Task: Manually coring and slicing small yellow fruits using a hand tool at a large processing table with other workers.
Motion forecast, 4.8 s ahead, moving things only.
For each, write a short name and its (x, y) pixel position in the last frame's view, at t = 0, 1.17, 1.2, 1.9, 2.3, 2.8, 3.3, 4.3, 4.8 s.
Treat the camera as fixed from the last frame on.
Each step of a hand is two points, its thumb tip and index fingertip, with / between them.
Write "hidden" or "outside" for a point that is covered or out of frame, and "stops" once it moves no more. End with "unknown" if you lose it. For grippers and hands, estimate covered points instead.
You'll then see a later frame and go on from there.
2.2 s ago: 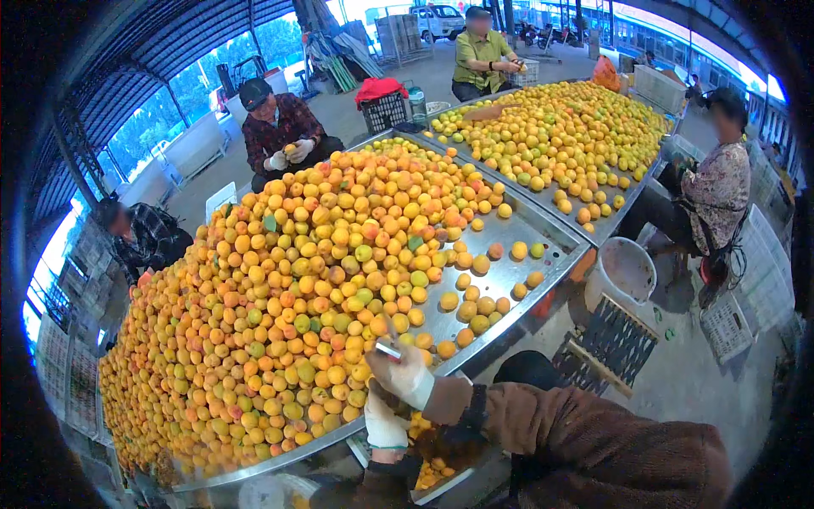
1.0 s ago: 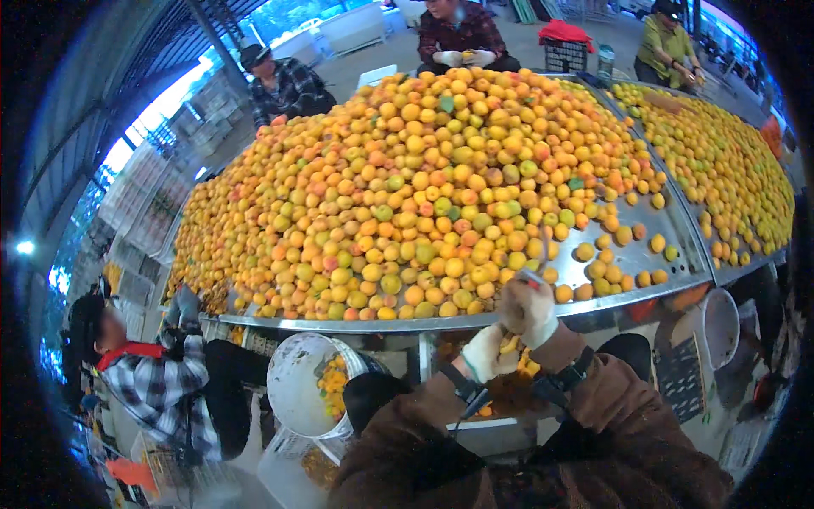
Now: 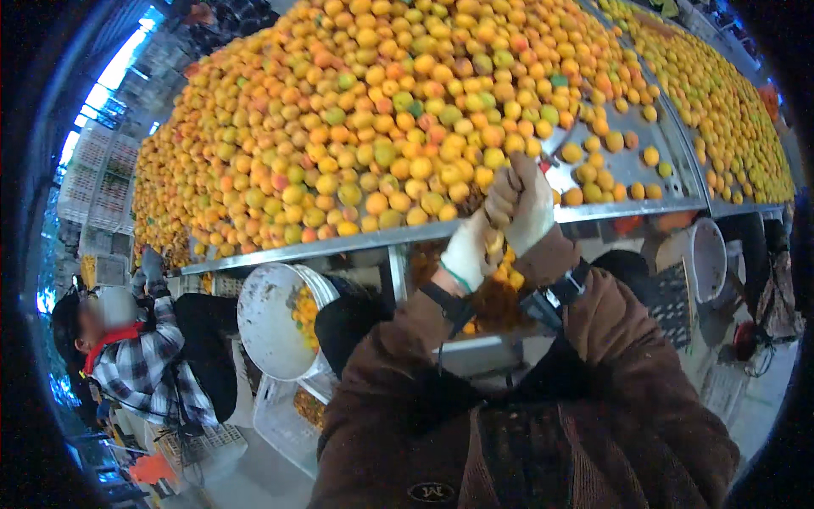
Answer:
curved coring knife with red handle: (547, 162) (468, 243) (464, 251) (542, 183) (556, 153) (503, 183) (490, 201) (481, 200) (480, 205)
yellow apricot: (493, 242) (459, 227) (456, 227) (463, 217) hidden hidden hidden hidden hidden
yellow apricot: (546, 192) (546, 192) (546, 192) (530, 186) (521, 183) (464, 184) (452, 185) (459, 193) (451, 202)
left hand: (488, 212)/(494, 218) (451, 200)/(464, 198) (446, 198)/(461, 198) (455, 221)/(470, 199) (488, 222)/(497, 219) (475, 211)/(473, 198) (449, 195)/(450, 178) (452, 200)/(461, 192) (456, 215)/(456, 202)
right hand: (522, 155)/(528, 187) (476, 252)/(477, 228) (475, 254)/(477, 233) (547, 195)/(560, 183) (530, 182)/(538, 161) (509, 205)/(503, 191) (490, 219)/(484, 207) (483, 213)/(484, 213) (479, 222)/(479, 221)

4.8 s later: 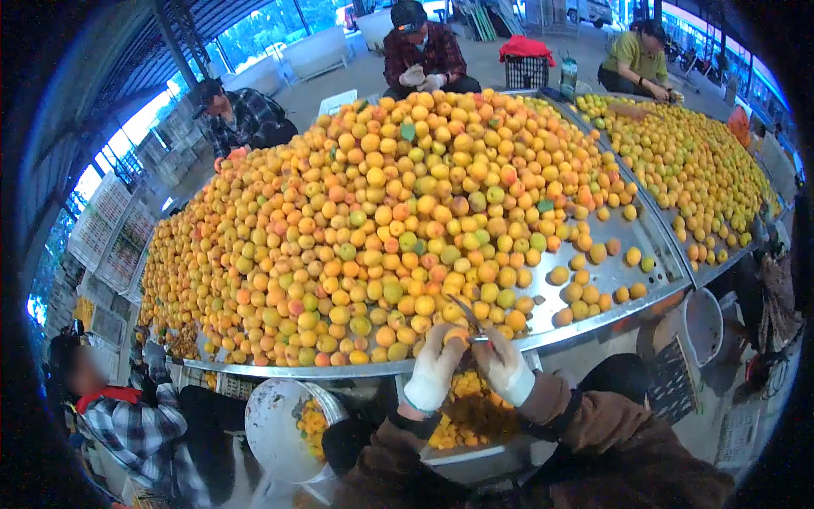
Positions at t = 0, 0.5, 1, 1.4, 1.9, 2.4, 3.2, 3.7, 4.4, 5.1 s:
curved coring knife with red handle: (480, 336) (467, 331) (469, 317) (449, 332) (455, 335) (456, 330) (460, 334) (455, 338) (441, 334) (435, 338)
yellow apricot: (455, 338) (444, 335) (431, 316) (424, 320) (437, 325) (437, 316) (441, 322) (431, 323) (422, 317) (419, 325)
left hand: (459, 345)/(459, 333) (455, 343)/(444, 329) (432, 336)/(431, 318) (424, 326)/(430, 307) (444, 329)/(438, 309) (451, 324)/(438, 305) (449, 331)/(446, 314) (446, 327)/(438, 308) (429, 323)/(428, 307) (418, 343)/(413, 317)
right hand: (479, 350)/(479, 349) (464, 348)/(466, 331) (468, 334)/(473, 325) (455, 351)/(456, 330) (462, 359)/(460, 326) (458, 355)/(461, 330) (465, 354)/(466, 335) (461, 359)/(464, 339) (444, 353)/(448, 335) (437, 358)/(445, 340)

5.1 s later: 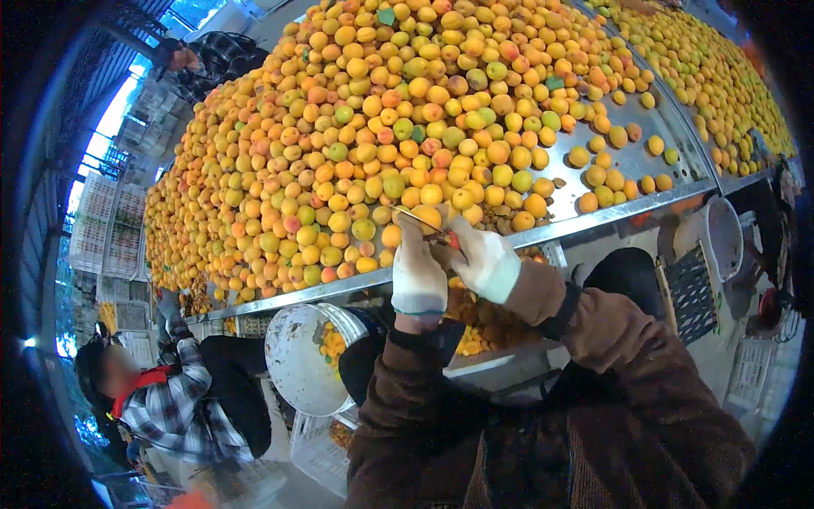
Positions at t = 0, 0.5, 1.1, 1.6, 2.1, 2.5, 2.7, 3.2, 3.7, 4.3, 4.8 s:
curved coring knife with red handle: (445, 234) (454, 230) (450, 233) (465, 196) (453, 233) (506, 176) (499, 178) (530, 164) (548, 166) (555, 118) (527, 193)
yellow apricot: (425, 220) (434, 213) (432, 220) (451, 210) (470, 222) (484, 232) (482, 232) (471, 237) (474, 224) (476, 210) (520, 252)
left hand: (427, 242)/(417, 212) (441, 234)/(442, 209) (431, 232)/(446, 212) (458, 232)/(455, 218) (450, 234)/(473, 223) (461, 219)/(483, 216) (460, 217)/(482, 216) (452, 215)/(484, 227) (500, 223)/(506, 208) (466, 194)/(471, 201) (539, 258)/(538, 246)
right hand: (450, 257)/(457, 235) (458, 252)/(466, 228) (459, 249)/(466, 227) (464, 214)/(481, 212) (465, 247)/(477, 238) (502, 192)/(493, 195) (488, 203)/(486, 197) (515, 183)/(516, 192) (517, 162)/(518, 190) (528, 128)/(529, 131) (536, 209)/(540, 190)

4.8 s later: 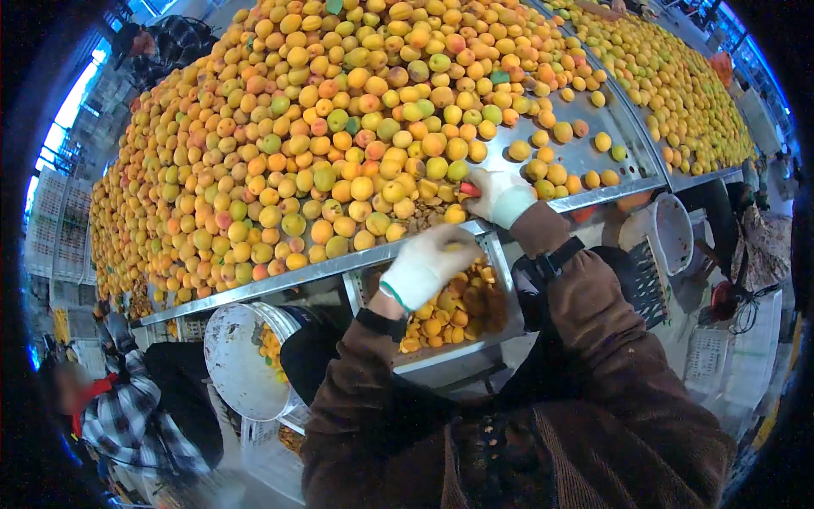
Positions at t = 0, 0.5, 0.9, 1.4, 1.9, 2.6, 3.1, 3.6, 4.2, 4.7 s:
curved coring knife with red handle: (463, 187) (452, 186) (440, 202) (438, 207) (434, 218) (416, 231) (412, 236) (396, 234) (398, 235) (394, 227)
yellow apricot: hidden (421, 208) (411, 206) (411, 211) (404, 224) (384, 208) (390, 212) (374, 209) stops
left hand: (474, 253)/(473, 240) (413, 220)/(422, 205) (414, 225)/(421, 211) (407, 227)/(414, 201) (412, 230)/(408, 213) (379, 216)/(385, 187) (394, 222)/(392, 195) (393, 227)/(381, 214) (357, 214)/(391, 199) (386, 216)/(383, 202)
right hand: (472, 203)/(477, 184) (447, 212)/(446, 188) (445, 218)/(435, 213) (439, 221)/(436, 227) (435, 236)/(424, 238) (418, 251)/(418, 240) (415, 255)/(413, 230) (406, 255)/(409, 225) (408, 255)/(407, 226) (401, 248)/(400, 217)

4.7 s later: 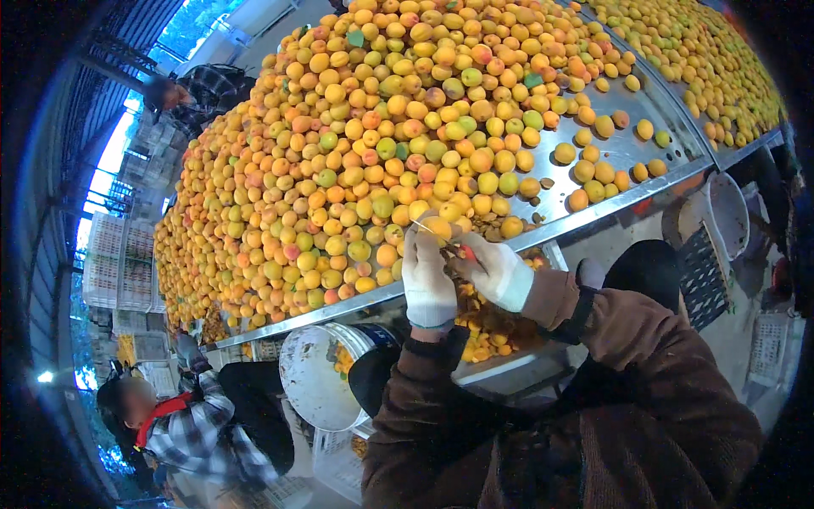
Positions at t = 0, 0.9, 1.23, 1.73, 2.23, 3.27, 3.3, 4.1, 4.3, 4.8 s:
curved coring knife with red handle: (454, 247) (473, 209) (476, 217) (490, 210) (495, 214) (521, 169) (521, 168) (532, 171) (535, 177) (518, 175)
yellow apricot: (434, 230) (477, 250) (463, 232) (481, 257) (491, 256) (480, 250) (481, 249) (498, 260) (503, 267) (481, 264)
left hand: (444, 239)/(441, 224) (471, 259)/(465, 239) (482, 253)/(476, 240) (462, 253)/(474, 240) (465, 247)/(469, 229) (471, 230)/(491, 229) (473, 231)/(492, 227) (489, 232)/(509, 241) (495, 235)/(516, 248) (458, 242)/(489, 240)
right hand: (461, 267)/(458, 236) (480, 225)/(491, 223) (481, 233)/(490, 226) (490, 241)/(487, 220) (485, 240)/(489, 223) (513, 195)/(514, 192) (513, 195)/(512, 189) (526, 169)/(526, 197) (526, 180)/(527, 201) (520, 156)/(529, 186)

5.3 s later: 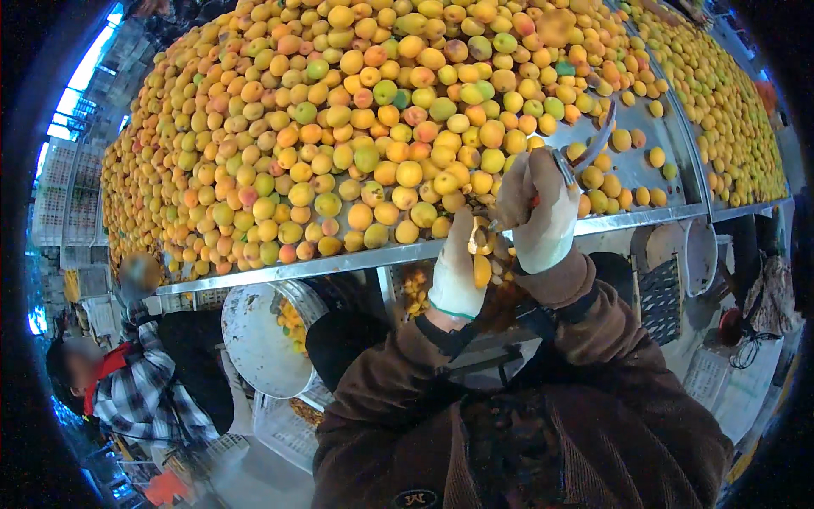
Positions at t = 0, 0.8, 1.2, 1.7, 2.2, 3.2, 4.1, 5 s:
curved coring knife with red handle: (567, 167) (548, 142) (536, 132) (535, 140) (535, 135) (556, 121) (501, 160) (472, 211)
yellow apricot: (481, 253) (487, 217) (478, 210) (476, 210) (467, 217) (437, 199) hidden hidden
yellow apricot: hidden hidden hidden hidden hidden hidden (481, 183) (430, 206)
left hand: (455, 212)/(488, 216) (475, 195)/(497, 197) (492, 217)/(484, 196) (486, 213)/(479, 185) (476, 213)/(473, 187) (454, 189)/(454, 172) (490, 217)/(479, 187) (432, 206)/(434, 192)
right hand: (530, 167)/(518, 177) (543, 130)/(540, 158) (526, 118)/(523, 157) (526, 127)/(528, 155) (523, 121)/(519, 156) (533, 113)/(527, 134) (488, 176)/(490, 158) (472, 228)/(472, 212)

